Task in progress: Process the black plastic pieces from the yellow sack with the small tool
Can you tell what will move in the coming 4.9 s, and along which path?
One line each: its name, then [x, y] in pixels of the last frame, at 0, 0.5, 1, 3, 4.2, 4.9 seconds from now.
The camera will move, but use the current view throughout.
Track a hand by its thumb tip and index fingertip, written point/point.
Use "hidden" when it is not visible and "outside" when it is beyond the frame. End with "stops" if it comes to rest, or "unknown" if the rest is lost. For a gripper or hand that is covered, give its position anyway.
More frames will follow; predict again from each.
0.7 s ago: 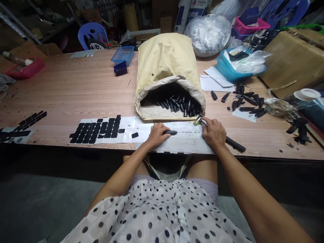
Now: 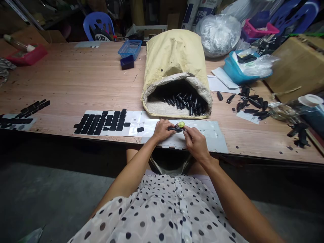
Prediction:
small mallet with yellow-green tip and black handle: [195, 144] [193, 142] [211, 138] [218, 136] [216, 134] [216, 134]
black plastic piece: hidden hidden hidden hidden [170, 113] [170, 126]
left hand: [175, 132]/[175, 128] [174, 132]/[175, 129] [174, 133]/[174, 129] [160, 92]/[155, 97] [170, 114]/[169, 112] [171, 124]/[169, 125]
right hand: [184, 132]/[180, 126] [183, 131]/[179, 126] [201, 125]/[197, 120] [203, 125]/[201, 121] stops

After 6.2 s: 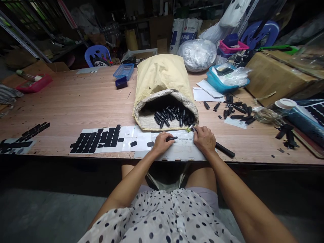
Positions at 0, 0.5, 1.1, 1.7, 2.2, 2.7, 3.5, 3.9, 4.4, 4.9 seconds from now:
small mallet with yellow-green tip and black handle: [211, 142] [211, 142] [203, 149] [191, 158] [204, 149] [215, 144] stops
black plastic piece: hidden hidden hidden hidden hidden hidden hidden hidden [168, 135] [169, 142]
right hand: [195, 132]/[193, 128] [196, 132]/[194, 129] [190, 137]/[187, 132] [177, 145]/[172, 139] [193, 137]/[189, 130] [201, 133]/[200, 129] stops

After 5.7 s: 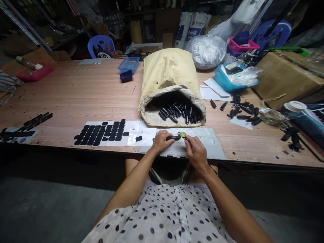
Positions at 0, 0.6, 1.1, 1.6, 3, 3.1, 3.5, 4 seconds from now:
small mallet with yellow-green tip and black handle: [197, 153] [219, 145] [218, 146] [218, 146] [217, 145] [217, 145] [216, 145] [191, 152]
black plastic piece: [173, 138] [173, 139] [180, 152] hidden hidden hidden hidden hidden
left hand: [173, 140]/[174, 138] [173, 142]/[173, 138] [179, 157]/[178, 153] unknown
right hand: [185, 141]/[180, 137] [207, 132]/[204, 128] [205, 132]/[204, 129] [204, 132]/[204, 129] [204, 132]/[203, 128] [204, 132]/[203, 128] [203, 132]/[201, 128] [180, 139]/[175, 135]

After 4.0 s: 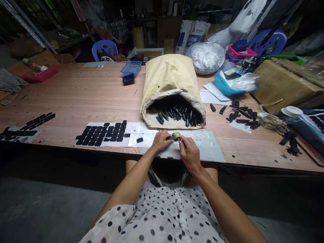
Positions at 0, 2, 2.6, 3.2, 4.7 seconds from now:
small mallet with yellow-green tip and black handle: [191, 155] [216, 146] stops
right hand: [180, 141]/[176, 137] [204, 134]/[203, 131] stops

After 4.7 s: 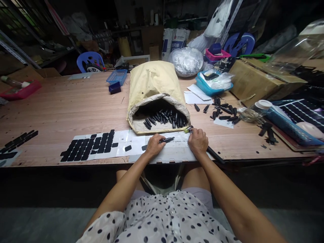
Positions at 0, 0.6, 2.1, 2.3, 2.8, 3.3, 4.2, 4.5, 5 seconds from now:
small mallet with yellow-green tip and black handle: [204, 144] [203, 145] [198, 150] [208, 152] [182, 154] [184, 154] [202, 150] stops
left hand: [163, 143]/[166, 139] [169, 138]/[167, 137] [164, 144]/[165, 141] [164, 144]/[166, 141] [165, 144]/[166, 141] [165, 144]/[167, 141] [159, 137]/[160, 144] [159, 136]/[159, 145] [162, 139]/[162, 141]
right hand: [191, 134]/[191, 130] [191, 133]/[191, 131] [187, 138]/[184, 133] [198, 136]/[197, 131] [172, 144]/[168, 139] [175, 143]/[170, 138] [190, 139]/[186, 135] [190, 139]/[186, 135] [182, 141]/[179, 133]

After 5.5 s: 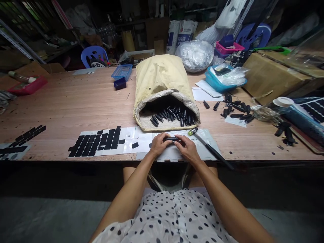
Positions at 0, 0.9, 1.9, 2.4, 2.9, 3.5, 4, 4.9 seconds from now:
black plastic piece: [171, 139] [174, 141] [175, 143] [174, 143] [173, 143] [173, 142] [177, 139] [225, 80]
left hand: [170, 141]/[171, 139] [172, 143]/[173, 140] [172, 144]/[173, 142] [172, 144]/[174, 143] [173, 145]/[174, 143] [172, 146]/[174, 140] [163, 143]/[168, 135] [164, 142]/[169, 139]
right hand: [175, 142]/[173, 137] [174, 143]/[174, 141] [172, 144]/[174, 144] [173, 143]/[174, 146] [174, 144]/[174, 147] [173, 143]/[175, 147] [180, 139]/[180, 145] [219, 88]/[205, 98]

